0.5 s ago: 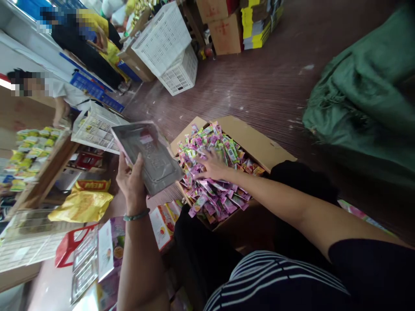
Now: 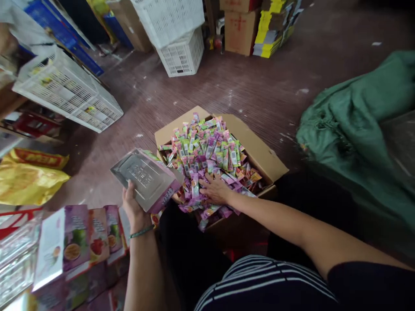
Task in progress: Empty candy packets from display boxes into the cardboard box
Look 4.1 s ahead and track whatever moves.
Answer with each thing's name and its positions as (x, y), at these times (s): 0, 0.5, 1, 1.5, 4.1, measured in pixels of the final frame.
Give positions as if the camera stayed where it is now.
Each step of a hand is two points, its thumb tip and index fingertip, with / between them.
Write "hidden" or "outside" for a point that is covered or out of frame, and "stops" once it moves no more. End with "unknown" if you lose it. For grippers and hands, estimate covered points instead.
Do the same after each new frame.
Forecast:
purple candy display box: (147, 180) (157, 181) (386, 182) hidden hidden
left hand: (133, 182)/(134, 182) (131, 192)/(139, 184) (256, 220)/(234, 184) (189, 182)/(167, 179) (210, 190)/(191, 180)
right hand: (204, 201)/(201, 190) (200, 199)/(196, 184) (396, 225)/(411, 190) (362, 169)/(409, 128) unknown

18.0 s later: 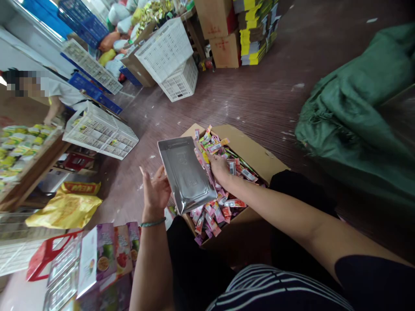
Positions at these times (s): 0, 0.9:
right hand: (203, 149)/(208, 162) (195, 176)/(188, 167)

